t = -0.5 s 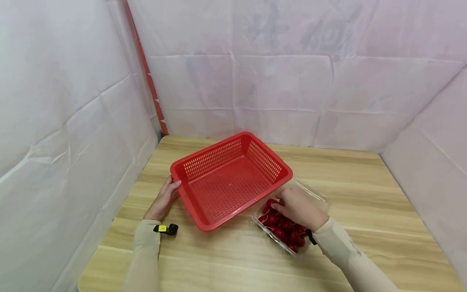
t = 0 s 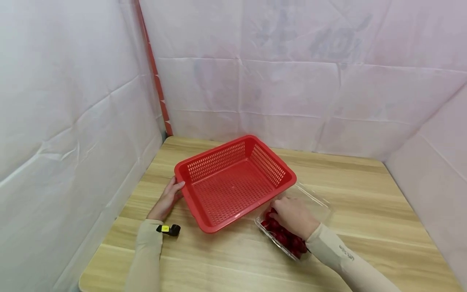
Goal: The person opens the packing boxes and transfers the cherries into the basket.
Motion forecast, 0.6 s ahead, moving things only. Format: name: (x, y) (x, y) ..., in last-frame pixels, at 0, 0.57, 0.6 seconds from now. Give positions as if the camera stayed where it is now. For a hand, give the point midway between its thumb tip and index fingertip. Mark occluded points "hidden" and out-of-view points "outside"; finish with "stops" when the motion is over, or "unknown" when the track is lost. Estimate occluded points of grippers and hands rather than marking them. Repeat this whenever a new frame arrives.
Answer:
red cherry: (274, 212) (291, 195) (292, 192)
right hand: (279, 216) (294, 199) (294, 199)

